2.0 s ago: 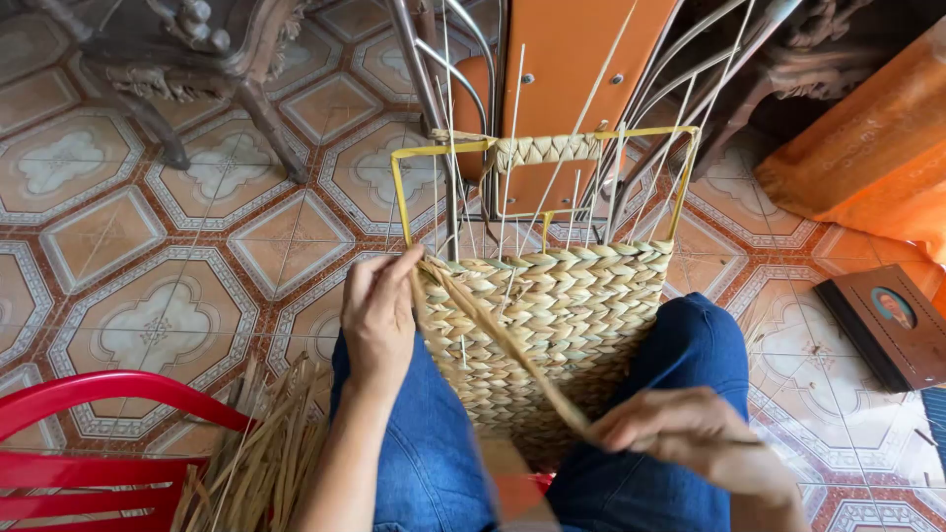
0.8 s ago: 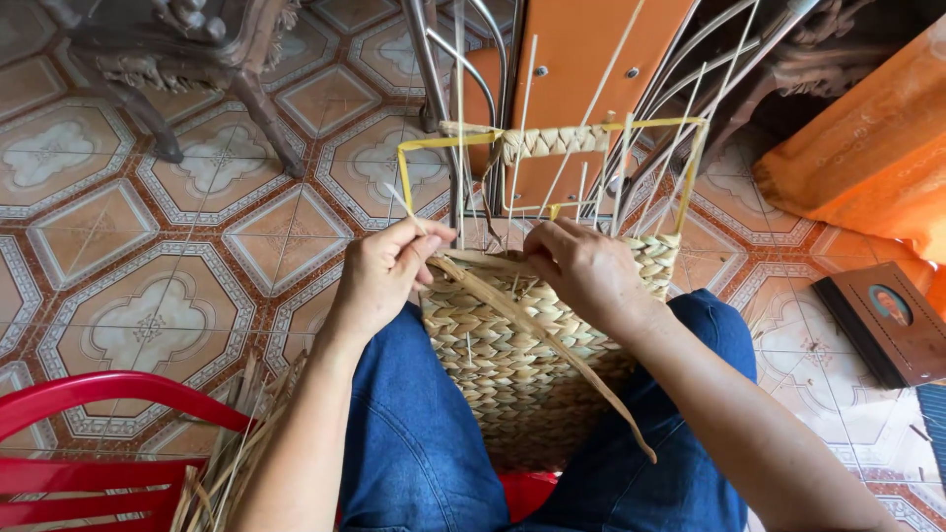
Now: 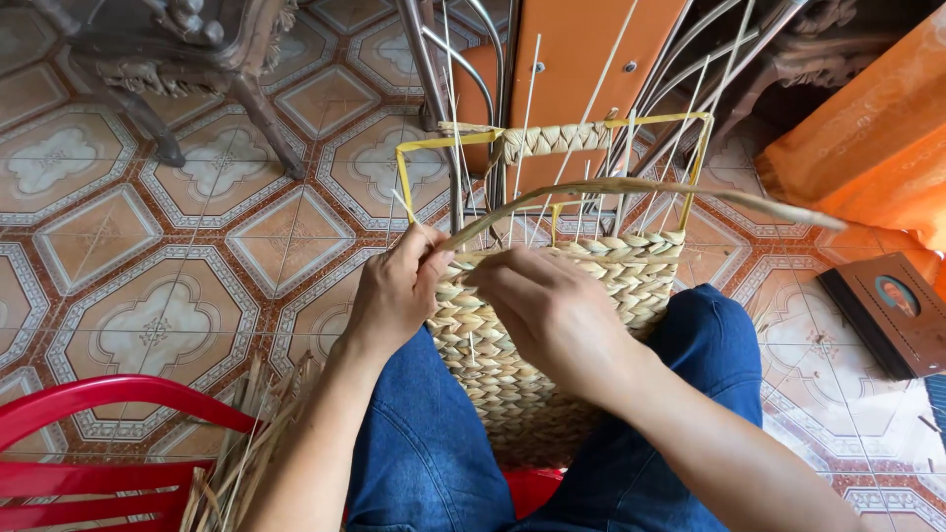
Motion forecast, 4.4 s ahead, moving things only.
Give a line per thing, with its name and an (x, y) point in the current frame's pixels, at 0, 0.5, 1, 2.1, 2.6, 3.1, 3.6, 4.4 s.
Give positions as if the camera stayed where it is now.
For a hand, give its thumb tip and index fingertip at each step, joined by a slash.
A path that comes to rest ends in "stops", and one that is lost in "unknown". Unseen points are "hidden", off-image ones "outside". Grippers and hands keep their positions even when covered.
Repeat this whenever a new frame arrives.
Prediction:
greenish-tan dried reed strand: (628, 185) (579, 214) (535, 282) (642, 287) (545, 274) (616, 309) (584, 293) (604, 299)
left hand: (440, 249)/(440, 247) (449, 246)/(448, 249) (459, 234)/(468, 238) (470, 243)/(472, 238) (490, 237)/(495, 234) (484, 247)/(478, 241) (270, 331)/(268, 322) (290, 400)/(285, 398)
right hand: (480, 296)/(472, 280) (522, 254)/(506, 254) (542, 261)/(556, 249) (504, 246)/(510, 238) (555, 258)/(574, 250) (543, 301)/(553, 282) (549, 285)/(555, 242) (556, 288)/(558, 264)

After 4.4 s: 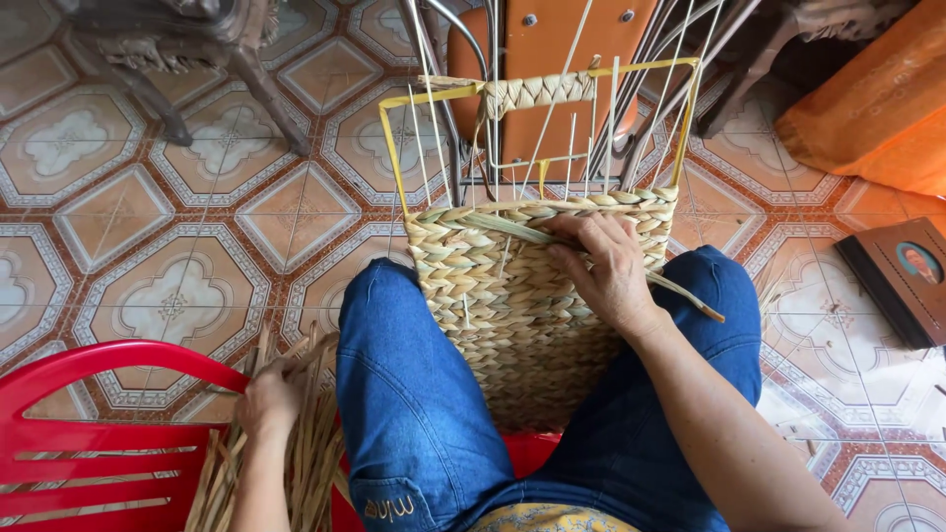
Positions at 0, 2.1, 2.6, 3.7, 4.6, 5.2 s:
greenish-tan dried reed strand: (599, 259) (607, 254) (607, 254) hidden (690, 216) hidden
pale dried reed strand: hidden hidden (641, 243) (651, 244) (694, 249) (660, 268)
left hand: (298, 371)/(293, 370) (624, 323)/(618, 291) (479, 219)/(476, 211) (475, 246)/(470, 238) (493, 227)/(502, 216) (486, 204)/(487, 203)

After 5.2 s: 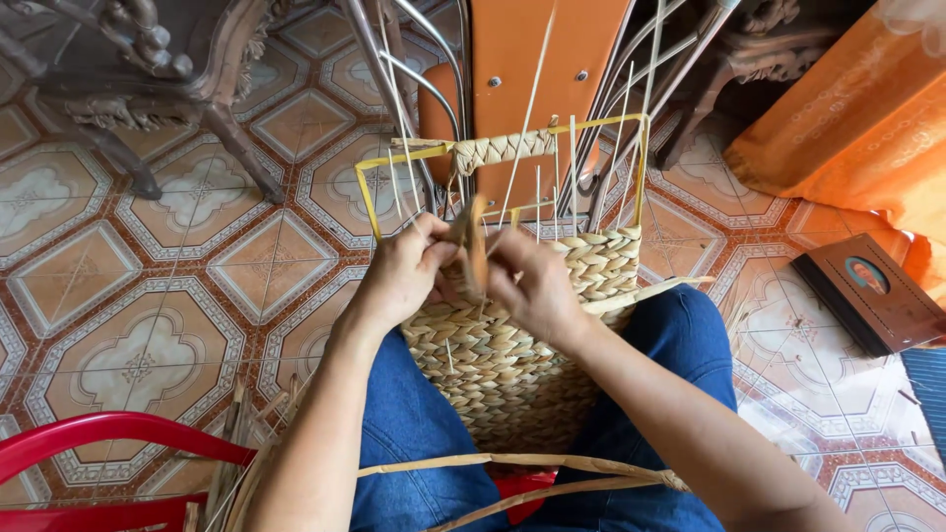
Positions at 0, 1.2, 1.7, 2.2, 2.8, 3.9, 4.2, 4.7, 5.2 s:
greenish-tan dried reed strand: hidden (668, 237) hidden hidden (514, 291) (557, 338) stops
pale dried reed strand: (621, 300) (658, 260) (596, 235) (579, 254) (605, 258) (527, 252) (509, 259) (516, 251) (562, 254)
left hand: (454, 247)/(454, 245) (493, 253)/(490, 250) (471, 257)/(472, 248) (468, 239)/(472, 235) (479, 239)/(475, 244) (479, 258)/(488, 252) (480, 255)/(492, 243) (495, 257)/(477, 230) (499, 243)/(495, 239)
right hand: (479, 266)/(475, 257) (513, 242)/(513, 228) (493, 245)/(494, 235) (505, 258)/(490, 240) (566, 241)/(541, 232) (517, 259)/(520, 206) (520, 268)/(539, 252) (522, 264)/(549, 253) (573, 270)/(596, 265)

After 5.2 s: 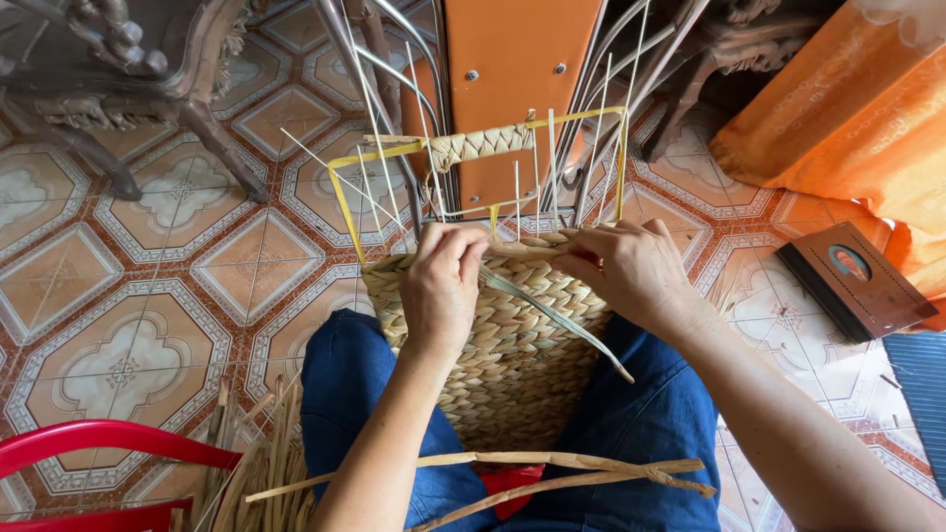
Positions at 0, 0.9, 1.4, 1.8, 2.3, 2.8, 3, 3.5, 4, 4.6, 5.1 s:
greenish-tan dried reed strand: (565, 321) (525, 216) (468, 199) (453, 207) (520, 233) (593, 235) (593, 235) (593, 235) hidden hidden (554, 269)
pale dried reed strand: (547, 251) (681, 308) (661, 322) (672, 315) (651, 324) (598, 332) (588, 315) (651, 230) (654, 153) (584, 384) (674, 224)
left hand: (483, 242)/(479, 238) (491, 265)/(481, 255) (482, 243)/(479, 233) (480, 237)/(486, 229) (479, 234)/(467, 239) (461, 261)/(466, 248) (493, 272)/(511, 247) (501, 239)/(498, 232) (503, 247)/(500, 237) (519, 232)/(512, 230) (533, 241)/(536, 218)
right hand: (558, 267)/(581, 261) (524, 226)/(525, 208) (515, 245)/(510, 221) (508, 222)/(505, 206) (548, 247)/(537, 232) (609, 265)/(590, 262) (551, 308)/(547, 282) (538, 254)/(531, 237) (522, 230)/(522, 214) (547, 263)/(535, 255) (565, 252)/(581, 213)

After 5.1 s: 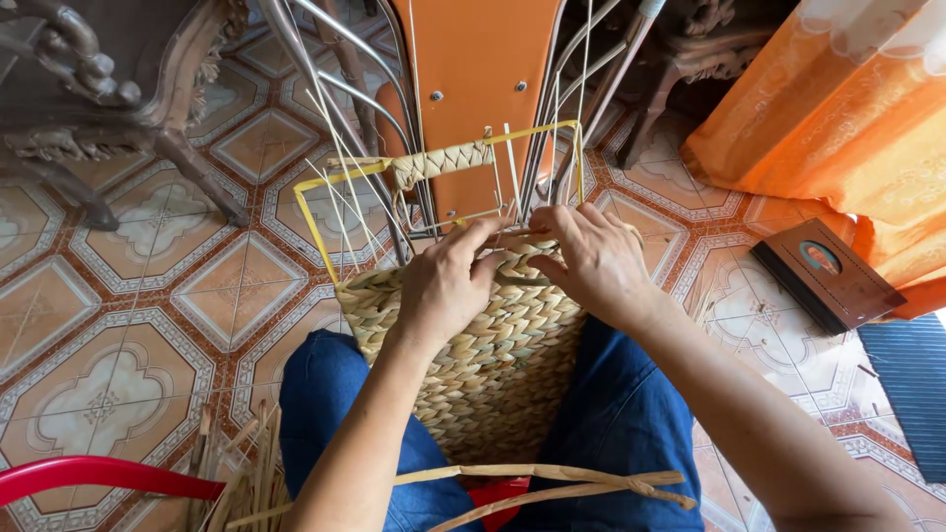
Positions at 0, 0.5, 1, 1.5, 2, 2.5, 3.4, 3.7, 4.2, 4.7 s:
greenish-tan dried reed strand: (520, 279) (505, 280) (529, 197) (573, 207) (561, 240) hidden hidden hidden hidden hidden
pale dried reed strand: (628, 229) (640, 254) (652, 262) (666, 264) (680, 266) (696, 268) (627, 202) (555, 246) (550, 242) hidden
left hand: (497, 254)/(498, 231) (481, 243)/(475, 243) (493, 241)/(487, 242) (497, 238)/(500, 237) (479, 242)/(478, 235) (527, 244)/(524, 243) (518, 233)/(520, 237) (525, 239)/(535, 232) (519, 250)/(493, 232) (537, 239)/(529, 242)
right hand: (530, 262)/(541, 223) (527, 275)/(543, 256) (519, 250)/(515, 234) (527, 257)/(528, 233) (562, 249)/(579, 234) (550, 244)/(551, 230) (557, 256)/(548, 251) (549, 254)/(561, 227) (563, 263)/(584, 251) (566, 236)/(568, 223)

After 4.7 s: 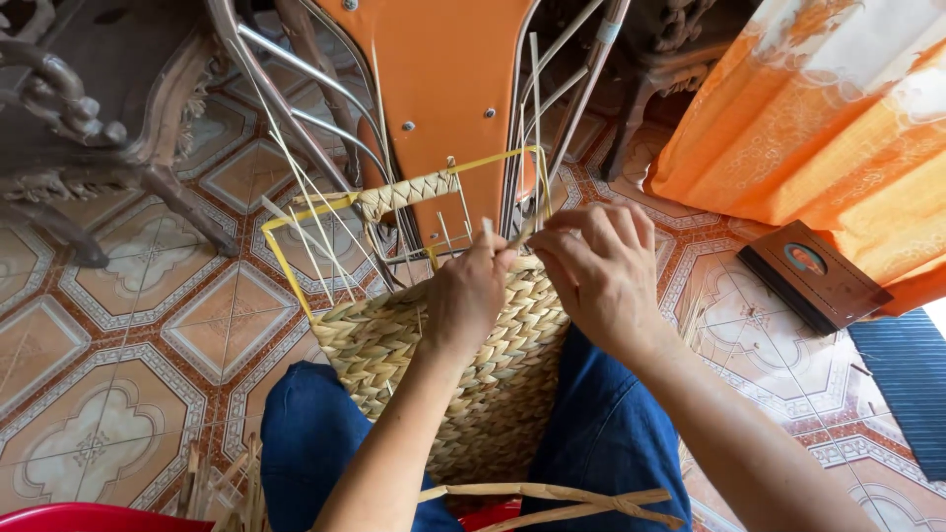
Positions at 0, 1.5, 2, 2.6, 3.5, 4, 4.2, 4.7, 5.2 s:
woven straw panel on yellow wire frame: (440, 328) (430, 318) (428, 323) (420, 323) (420, 323) (420, 323) (420, 323) (428, 320) (427, 317)
pale dried reed strand: hidden (581, 305) (571, 299) (626, 346) (626, 346) (626, 346) (626, 346) (599, 305) (595, 306)
bunch of long tan reed strands: (510, 498) (482, 501) (513, 373) (480, 334) (490, 325) (517, 341) (746, 292) (711, 264) (661, 254)
left hand: (513, 253)/(505, 256) (505, 241)/(505, 229) (496, 242)/(494, 221) (486, 338)/(505, 339) (503, 322)/(502, 321) (510, 345)/(512, 340) (483, 318)/(485, 304) (513, 253)/(506, 246) (506, 285)/(502, 280)
right hand: (536, 252)/(537, 239) (555, 516)/(549, 491) (598, 368)/(582, 360) (533, 280)/(518, 263) (518, 276)/(503, 269) (618, 241)/(607, 231) (929, 179)/(904, 198) (569, 257)/(563, 241) (519, 267)/(513, 248)

